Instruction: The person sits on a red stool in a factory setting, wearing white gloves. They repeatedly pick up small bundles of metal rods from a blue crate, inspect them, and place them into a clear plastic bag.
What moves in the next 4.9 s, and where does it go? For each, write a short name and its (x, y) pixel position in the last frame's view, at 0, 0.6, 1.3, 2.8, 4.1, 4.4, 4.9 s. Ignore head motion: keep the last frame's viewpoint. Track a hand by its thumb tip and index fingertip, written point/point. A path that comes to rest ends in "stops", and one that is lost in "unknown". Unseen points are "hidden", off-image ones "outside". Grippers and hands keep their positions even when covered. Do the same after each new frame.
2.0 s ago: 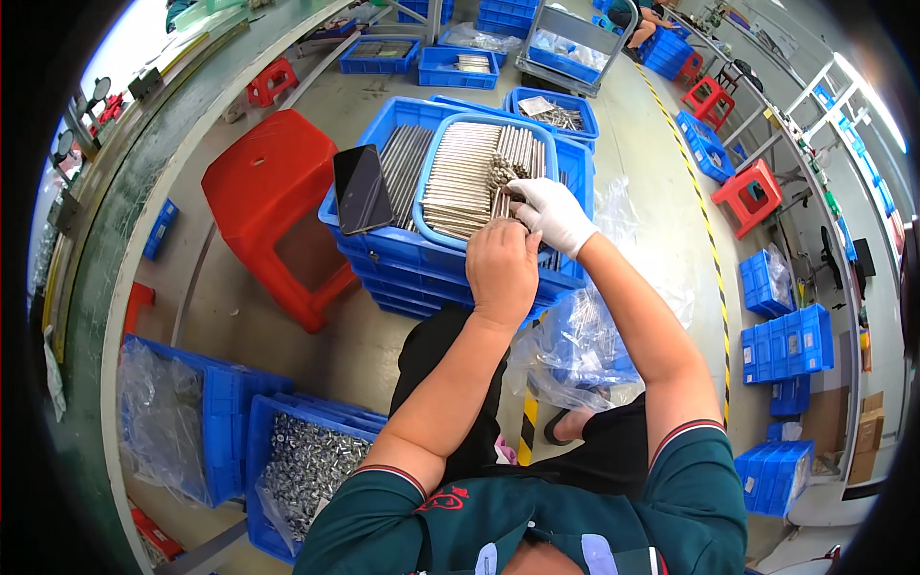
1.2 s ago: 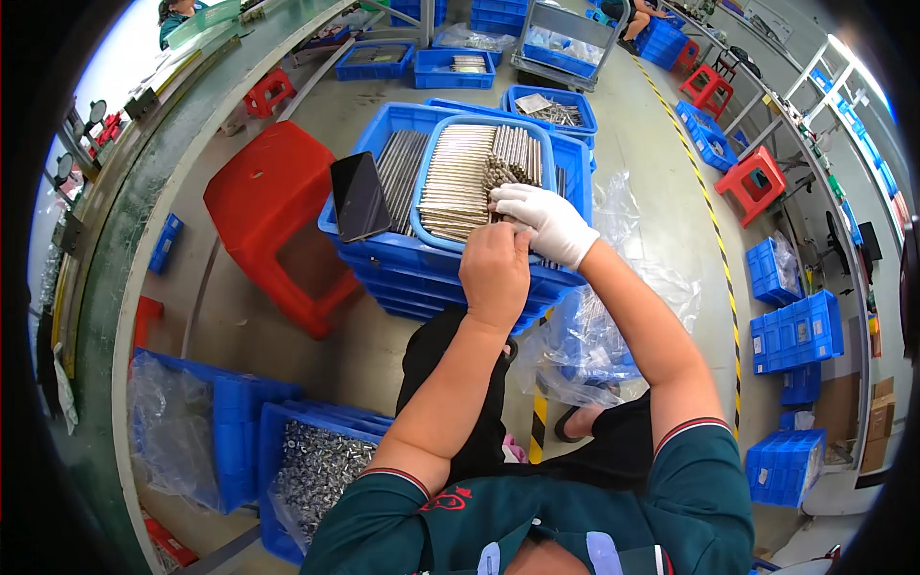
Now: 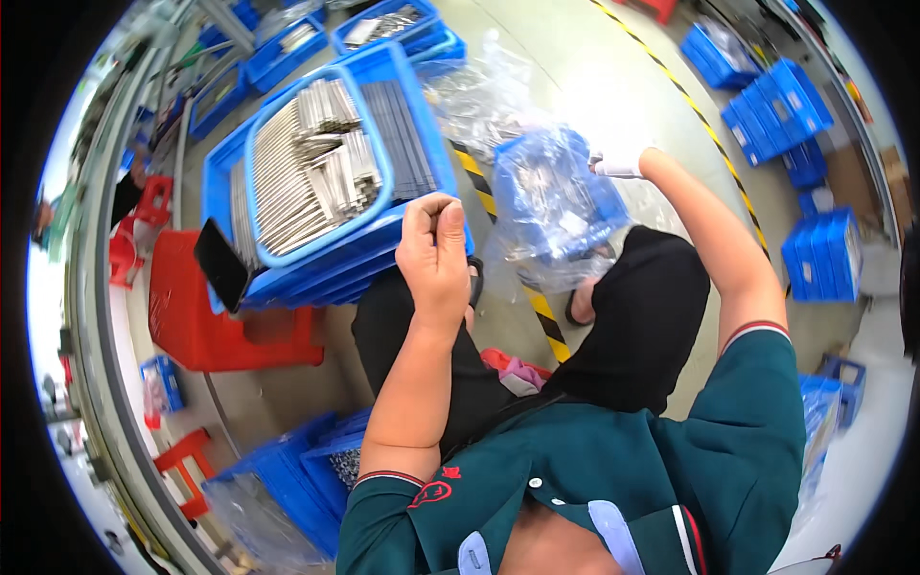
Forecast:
left hand: (449, 208)/(453, 208) (523, 216)/(525, 219) (520, 210)/(517, 226) (527, 227)/(530, 232) (489, 198)/(498, 206) (500, 199)/(503, 205) (489, 195)/(488, 195)
right hand: (593, 169)/(587, 162) (577, 215)/(577, 214) (560, 197)/(562, 200) (569, 220)/(574, 221) (540, 216)/(542, 219) (533, 210)/(536, 208) (543, 208)/(546, 213)

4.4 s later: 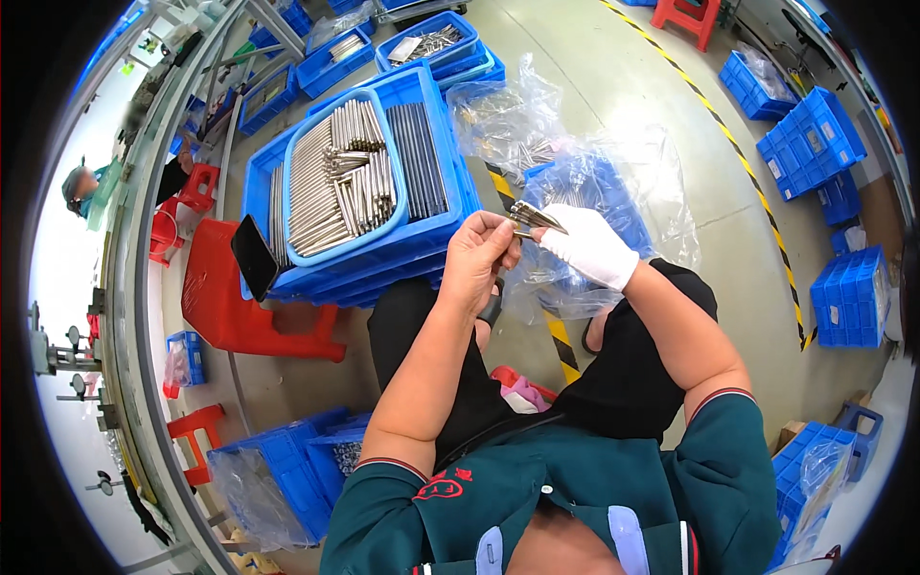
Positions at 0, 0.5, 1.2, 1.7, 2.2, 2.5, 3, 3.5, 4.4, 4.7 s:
bundle of metal rods: (536, 221) (550, 215) (536, 232) (540, 233) (535, 239) (537, 232) (538, 235) (539, 234) (543, 236) (536, 246)
right hand: (538, 236)/(544, 234) (547, 234)/(553, 239) (535, 244)/(542, 240) (536, 243)/(546, 251) (532, 247)/(549, 250) (533, 243)/(543, 246) (537, 243)/(541, 242) (537, 245)/(544, 245) (537, 247)/(548, 249) (533, 252)/(544, 257)

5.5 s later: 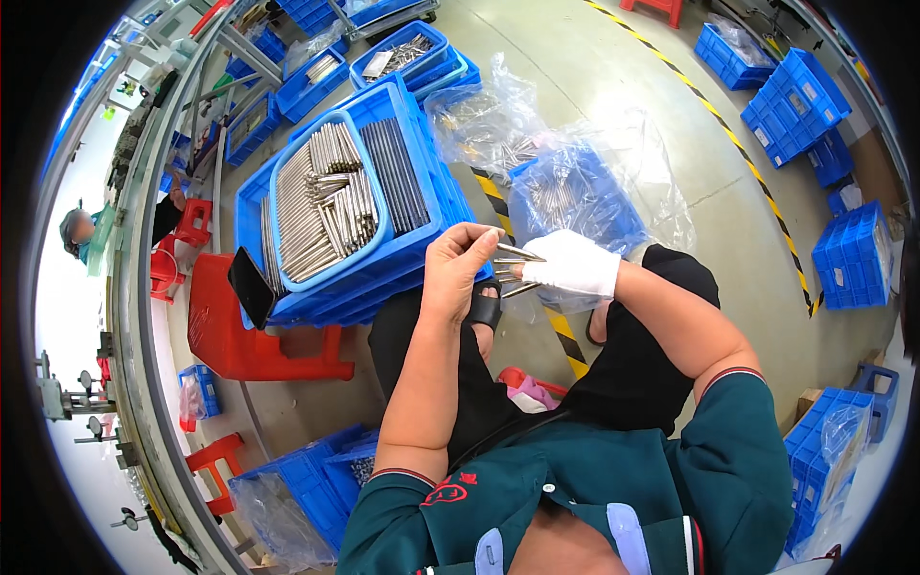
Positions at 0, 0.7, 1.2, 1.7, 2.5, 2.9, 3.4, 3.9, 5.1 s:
bundle of metal rods: (519, 264) (519, 267) (519, 267) (517, 282) (523, 241) (518, 236) (521, 257) (523, 278) (520, 224)
left hand: (493, 233)/(497, 233) (498, 247)/(498, 239) (493, 242)/(494, 238) (525, 240)/(533, 245) (503, 216)/(525, 200) (501, 220)/(520, 221) (497, 214)/(491, 224) (512, 222)/(505, 229) (493, 231)/(498, 233)
right hand: (515, 273)/(535, 274) (518, 276)/(537, 283) (514, 273)/(535, 276) (509, 305)/(518, 303) (509, 198)/(507, 203) (509, 205)/(508, 215) (520, 246)/(517, 253) (516, 276)/(513, 290) (527, 236)/(539, 236)

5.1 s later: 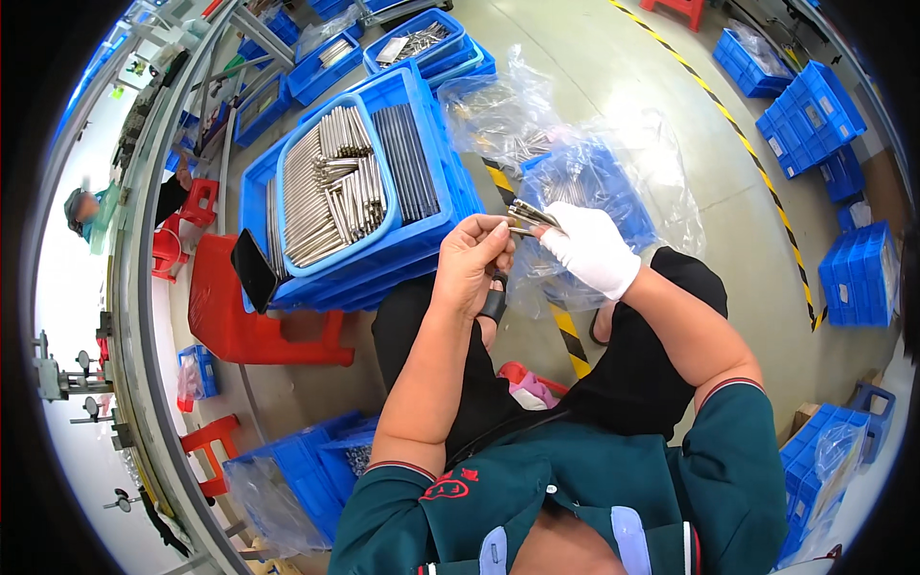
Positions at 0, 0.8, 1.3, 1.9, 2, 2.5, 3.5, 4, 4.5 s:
bundle of metal rods: (532, 218) (534, 226) (538, 223) (530, 236) (529, 236) (533, 235) (534, 255) (531, 271) (530, 274)
left hand: (503, 224)/(508, 227) (500, 224)/(505, 231) (489, 224)/(492, 227) (506, 231)/(505, 234) (505, 233)/(504, 234) (512, 232)/(510, 231) (499, 233)/(498, 234) (513, 243)/(513, 240) (513, 240)/(512, 241)
right hand: (539, 231)/(551, 233) (538, 240)/(548, 250) (538, 239)/(550, 255) (532, 249)/(545, 246) (531, 249)/(544, 247) (532, 247)/(543, 251) (530, 257)/(547, 275) (534, 272)/(553, 286) (533, 272)/(548, 286)

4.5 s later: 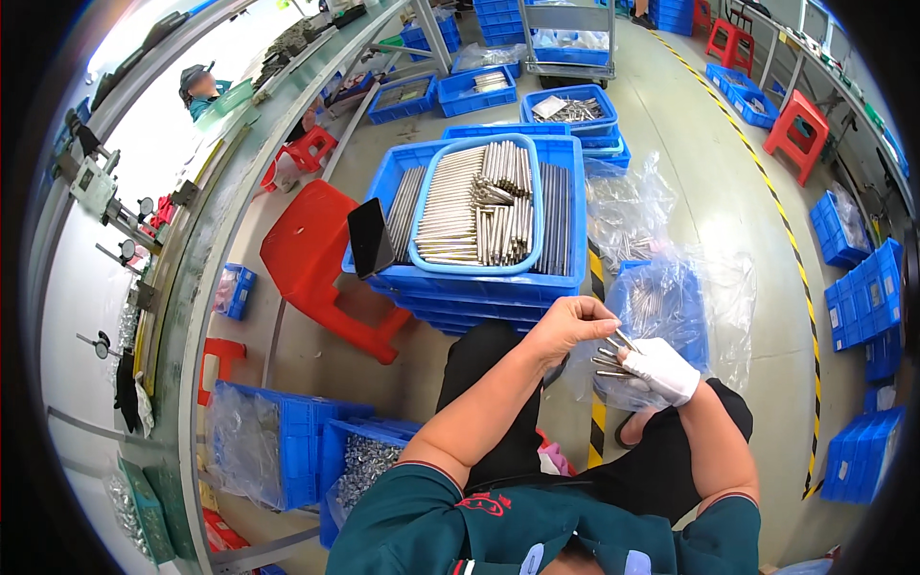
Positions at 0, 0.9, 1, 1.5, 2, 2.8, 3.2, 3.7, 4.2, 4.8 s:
bundle of metal rods: (615, 356) (614, 343) (615, 343) (617, 347) (609, 277) (527, 157) (505, 161) (507, 158) (515, 166) (515, 166)
left hand: (617, 323)/(613, 324) (605, 308)/(612, 313) (607, 309)/(611, 314) (612, 314)/(608, 317) (611, 340)/(600, 338) stops
right hand: (619, 356)/(622, 372) (616, 345)/(620, 363) (619, 346)/(621, 364) (620, 349)/(624, 363) (614, 290)/(615, 292) (533, 155)/(539, 157) (523, 160)/(528, 158) (523, 145)/(536, 149) (533, 153)/(546, 155) (597, 194)/(605, 194)

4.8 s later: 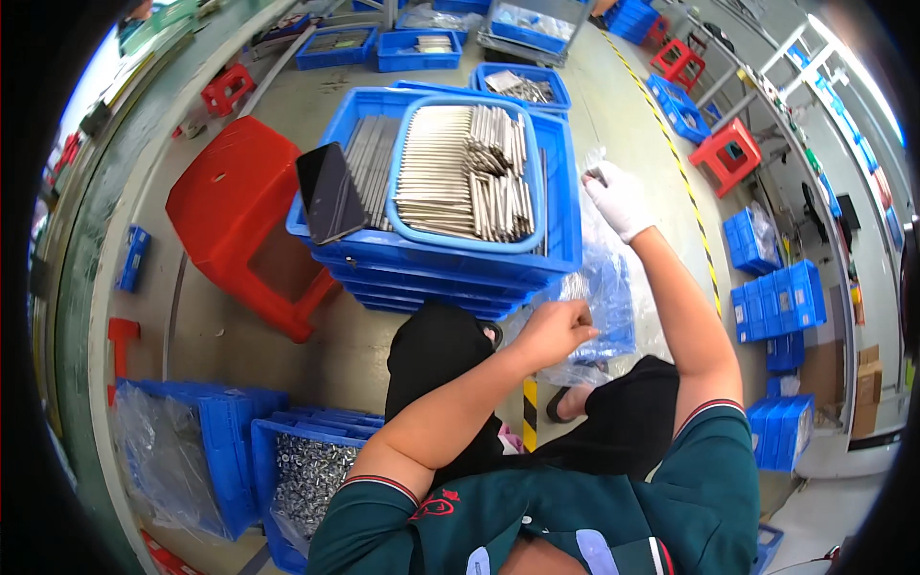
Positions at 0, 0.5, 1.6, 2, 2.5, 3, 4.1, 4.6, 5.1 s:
left hand: (593, 331)/(583, 326) (596, 322)/(591, 321) (592, 334)/(588, 334) (595, 330)/(590, 332) (600, 338)/(596, 338) (602, 337)/(596, 337) (597, 300)/(595, 301) (599, 308)/(596, 305) (595, 296)/(590, 295)
right hand: (584, 182)/(588, 183) (614, 341)/(618, 340) (569, 286)/(572, 286) (568, 286)/(568, 282) (596, 321)/(597, 320) (585, 336)/(586, 335) (614, 324)/(609, 328) stops

